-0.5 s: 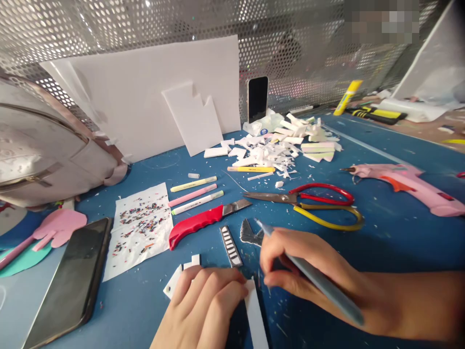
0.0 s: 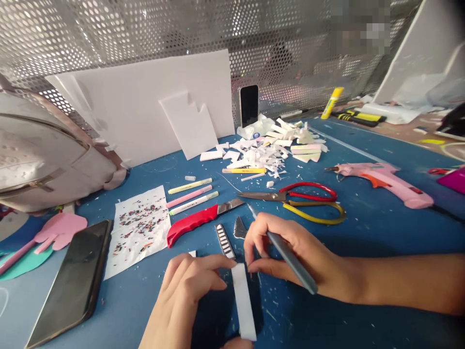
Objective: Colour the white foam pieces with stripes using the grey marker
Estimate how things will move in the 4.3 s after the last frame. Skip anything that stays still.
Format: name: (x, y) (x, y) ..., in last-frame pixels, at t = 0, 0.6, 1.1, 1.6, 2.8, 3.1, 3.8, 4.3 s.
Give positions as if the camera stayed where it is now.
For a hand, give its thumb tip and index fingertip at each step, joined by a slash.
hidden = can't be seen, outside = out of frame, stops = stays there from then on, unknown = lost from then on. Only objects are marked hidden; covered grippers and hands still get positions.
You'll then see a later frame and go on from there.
grey marker: (283, 250) (282, 258) (253, 314) (272, 317) outside (289, 339) (307, 346) outside
long white foam strip: (243, 302) (205, 265) (184, 257) (181, 260) (190, 263) (190, 264) (192, 261) (192, 260)
left hand: (240, 313)/(223, 288) (199, 291)/(175, 258) (185, 281)/(157, 255) (183, 286)/(156, 260) (190, 288)/(165, 260) (191, 287)/(167, 259) stops
right hand: (253, 271)/(264, 257) (259, 263)/(268, 262) (235, 317)/(243, 321) (259, 313)/(263, 333) (279, 334)/outside (276, 327)/outside (289, 332)/outside (299, 341)/outside

